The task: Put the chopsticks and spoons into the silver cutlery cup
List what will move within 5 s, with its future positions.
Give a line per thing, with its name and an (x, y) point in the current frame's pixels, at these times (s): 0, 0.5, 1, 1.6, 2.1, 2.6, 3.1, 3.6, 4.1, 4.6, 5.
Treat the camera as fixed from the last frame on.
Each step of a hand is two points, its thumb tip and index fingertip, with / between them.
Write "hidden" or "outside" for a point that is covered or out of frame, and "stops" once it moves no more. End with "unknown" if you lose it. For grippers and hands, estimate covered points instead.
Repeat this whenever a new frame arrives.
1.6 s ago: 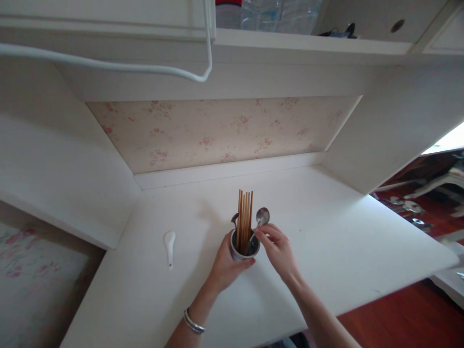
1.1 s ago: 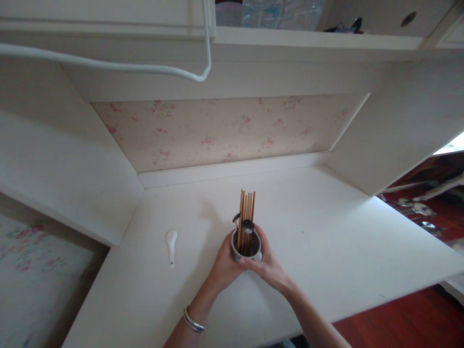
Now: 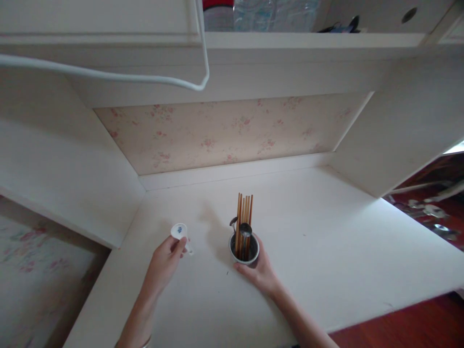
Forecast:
silver cutlery cup: (244, 249) (248, 251) (277, 225) (303, 203) stops
white ceramic spoon: (181, 235) (235, 240) (240, 246) (302, 194) stops
round metal spoon: (246, 232) (248, 232) (282, 209) (314, 187) (312, 186) stops
metal spoon: (233, 223) (236, 224) (271, 200) (305, 178) stops
left hand: (186, 238)/(187, 242) (235, 236)/(234, 235) (234, 245)/(229, 238) (221, 248)/(222, 245) (222, 249)/(223, 248) (223, 249)/(224, 249) (225, 249)/(225, 251) stops

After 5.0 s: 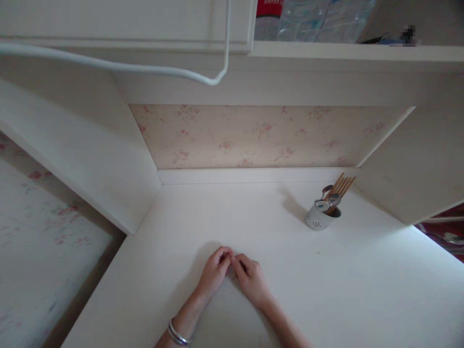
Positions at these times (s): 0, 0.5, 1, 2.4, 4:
left hand: (234, 255)/(234, 256) (233, 254)/(234, 255) (234, 254)/(234, 256) (234, 255)/(234, 256) (234, 249)/(233, 239)

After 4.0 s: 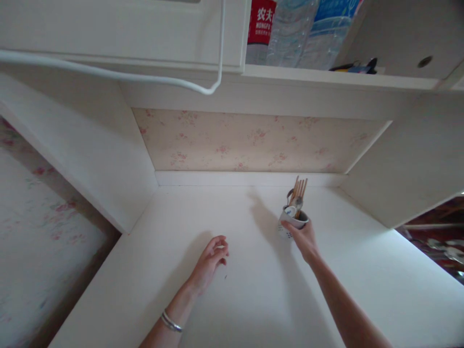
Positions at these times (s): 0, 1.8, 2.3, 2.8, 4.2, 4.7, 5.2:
silver cutlery cup: hidden (243, 301) (239, 300) (238, 303) (217, 200) stops

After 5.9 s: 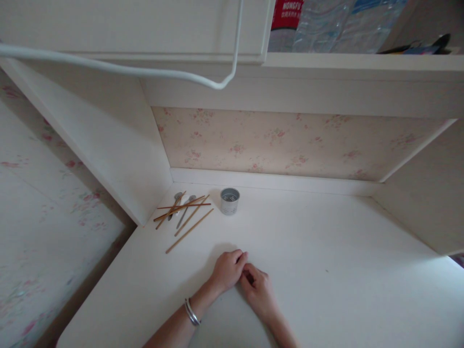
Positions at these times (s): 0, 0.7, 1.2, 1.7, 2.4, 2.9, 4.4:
silver cutlery cup: (230, 201) (230, 201) (230, 201) (230, 201) (230, 201) (230, 201) (236, 215)
round metal spoon: (186, 209) (186, 209) (186, 209) (189, 208) (191, 206) (195, 217) (183, 224)
metal spoon: (175, 202) (175, 202) (175, 202) (175, 206) (175, 213) (179, 221) (164, 232)
reddish wooden chopstick: (184, 206) (184, 206) (184, 206) (193, 205) (197, 221) (198, 234) (192, 248)
light wooden chopstick: (190, 231) (190, 231) (190, 231) (190, 231) (193, 237) (205, 246) (181, 259)
left hand: (246, 253)/(245, 267) (246, 253)/(245, 266) (239, 248)/(238, 260) (197, 213)/(193, 200) (192, 229)/(189, 218) (201, 241)/(192, 229) (189, 251)/(186, 236)
right hand: (242, 275)/(237, 275) (242, 275)/(236, 275) (241, 273)/(236, 275) (239, 269)/(236, 273) (238, 271)/(236, 275) (238, 272)/(235, 274) (240, 222)/(240, 220)

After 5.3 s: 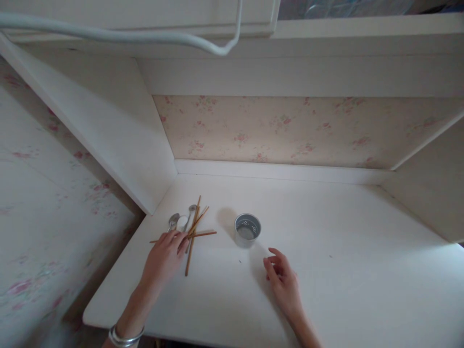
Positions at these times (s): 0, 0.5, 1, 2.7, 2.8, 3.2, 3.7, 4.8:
reddish wooden chopstick: (198, 234) (200, 224) (232, 189) hidden (249, 210) (249, 213) (249, 214) (255, 206)
wooden chopstick: hidden hidden hidden (185, 236) (185, 236) (185, 240) (191, 244) (260, 203)
wooden chopstick: hidden hidden hidden (172, 255) (172, 255) (170, 260) (181, 258) (181, 258)
left hand: (186, 241)/(188, 236) (192, 231)/(193, 226) (238, 199)/(230, 191) unknown
right hand: (266, 260)/(267, 251) (266, 262)/(263, 259) (265, 261)/(262, 258) (199, 262)/(194, 257) (187, 253)/(184, 251) (185, 237)/(188, 236) (191, 240)/(190, 237) (258, 205)/(258, 205)

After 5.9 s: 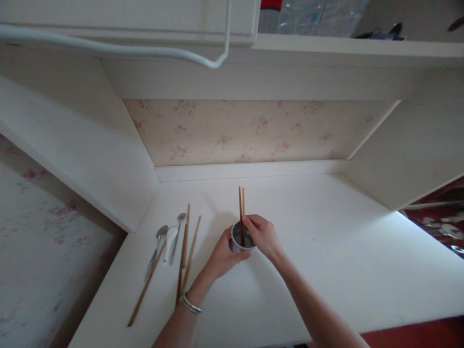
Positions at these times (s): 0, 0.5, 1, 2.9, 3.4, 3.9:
wooden chopstick: (181, 269) (181, 269) (183, 278) (232, 207) (241, 198) (247, 206)
left hand: (251, 254)/(241, 226) (250, 254)/(247, 231) (185, 267)/(181, 275) (231, 219)/(232, 214) (241, 205)/(240, 202) (245, 220)/(244, 216)
right hand: (245, 217)/(240, 221) (239, 252)/(250, 219) (239, 251)/(248, 226) unknown

